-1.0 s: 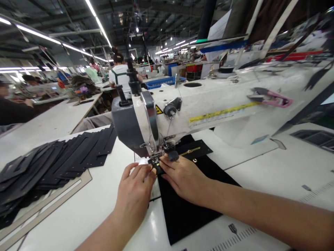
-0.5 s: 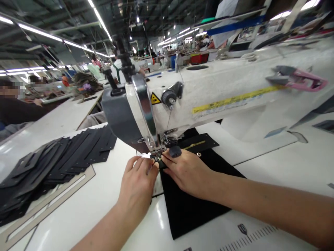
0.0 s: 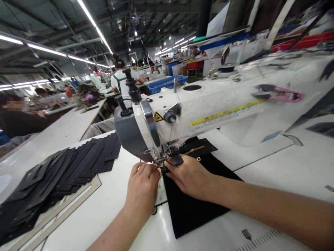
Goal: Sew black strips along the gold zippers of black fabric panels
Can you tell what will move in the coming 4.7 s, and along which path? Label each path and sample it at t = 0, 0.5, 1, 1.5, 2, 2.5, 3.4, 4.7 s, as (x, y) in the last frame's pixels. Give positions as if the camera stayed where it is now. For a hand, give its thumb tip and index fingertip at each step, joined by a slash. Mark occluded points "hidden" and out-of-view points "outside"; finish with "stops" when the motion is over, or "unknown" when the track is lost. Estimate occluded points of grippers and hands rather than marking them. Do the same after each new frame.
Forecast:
black fabric panel with gold zipper and black strip: (194, 204) (191, 198) (186, 195) (188, 233) (184, 216) (205, 205) (201, 206) (201, 221)
left hand: (160, 173)/(162, 174) (158, 170)/(160, 173) (155, 207)/(163, 204) (166, 207)/(176, 202) (174, 190)/(178, 195) (165, 240)/(176, 241) (159, 198)/(167, 186) (158, 193)/(159, 176)
right hand: (169, 174)/(166, 169) (168, 171)/(164, 169) (217, 225)/(194, 202) (194, 200)/(219, 219) outside (195, 172)/(191, 168) (188, 146)/(191, 154) (175, 184)/(167, 170)

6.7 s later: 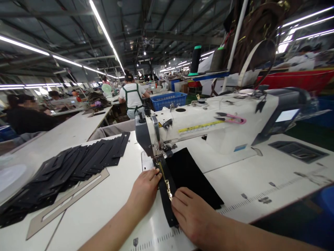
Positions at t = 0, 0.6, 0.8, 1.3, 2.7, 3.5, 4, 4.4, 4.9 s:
black fabric panel with gold zipper and black strip: (183, 179) (177, 203) (178, 203) (175, 193) (168, 179) (168, 173) (168, 174) (175, 159) (178, 162)
left hand: (155, 181)/(163, 175) (157, 184)/(164, 177) (158, 182)/(164, 178) (159, 174)/(163, 171) (158, 171)/(161, 171) (157, 173)/(163, 171) (156, 172)/(162, 172) (154, 178)/(162, 173) (157, 178)/(163, 175)
right hand: (174, 217)/(174, 216) (169, 180)/(163, 169) (168, 183)/(163, 170) (167, 173)/(161, 164) (165, 167)/(159, 165) (162, 165)/(156, 161) (162, 159)/(161, 163) (165, 189)/(159, 172) (166, 183)/(160, 175)

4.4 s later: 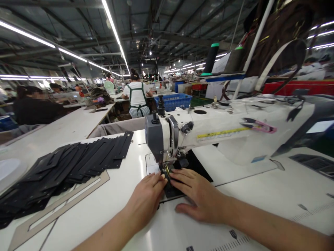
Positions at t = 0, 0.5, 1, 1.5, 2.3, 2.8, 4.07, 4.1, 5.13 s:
black fabric panel with gold zipper and black strip: (187, 166) (189, 170) (190, 162) (189, 163) (191, 159) (190, 158) (195, 179) (196, 183) (197, 176)
left hand: (162, 187)/(171, 181) (166, 188)/(172, 184) (165, 176)/(170, 174) (160, 185)/(167, 179) (164, 175)/(166, 176) (164, 174)/(166, 175) (174, 206)/(176, 188) (179, 216)/(182, 191) (164, 182)/(169, 195)
right hand: (175, 202)/(168, 180) (175, 194)/(168, 183) (174, 181)/(166, 175) (175, 185)/(169, 173) (173, 174)/(168, 172) (173, 173)/(167, 171) (198, 193)/(186, 192) (198, 201)/(185, 199) unknown

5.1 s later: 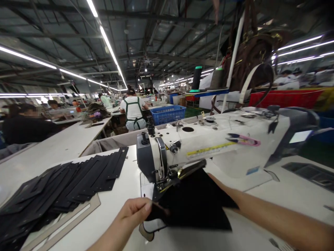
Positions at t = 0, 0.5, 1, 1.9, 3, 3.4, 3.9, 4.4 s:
black fabric panel with gold zipper and black strip: (190, 199) (192, 198) (200, 216) (193, 229) (187, 216) (189, 217) (190, 219) outside
left hand: (156, 208)/(163, 223) outside/(224, 232) (165, 213)/(169, 208) (160, 200)/(163, 200) (159, 192)/(160, 194) (159, 194)/(160, 195) (155, 204)/(159, 200) outside

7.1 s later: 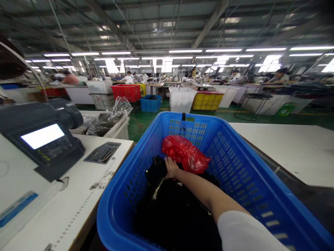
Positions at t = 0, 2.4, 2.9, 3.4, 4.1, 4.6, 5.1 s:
bunch of black zippered panels: (175, 209) (95, 208) (73, 233) stops
right hand: (162, 173)/(163, 162) (81, 150)/(90, 147) (71, 168)/(77, 150) unknown

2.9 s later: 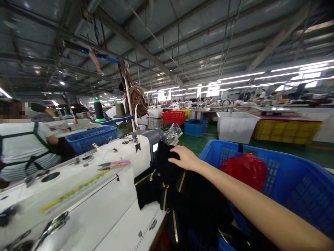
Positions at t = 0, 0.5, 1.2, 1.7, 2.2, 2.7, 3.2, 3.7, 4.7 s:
black fabric panel with gold zipper: (166, 159) outside hidden outside outside outside outside outside outside
right hand: (170, 161)/(170, 153) outside outside outside outside (84, 227)/(86, 228) outside outside outside

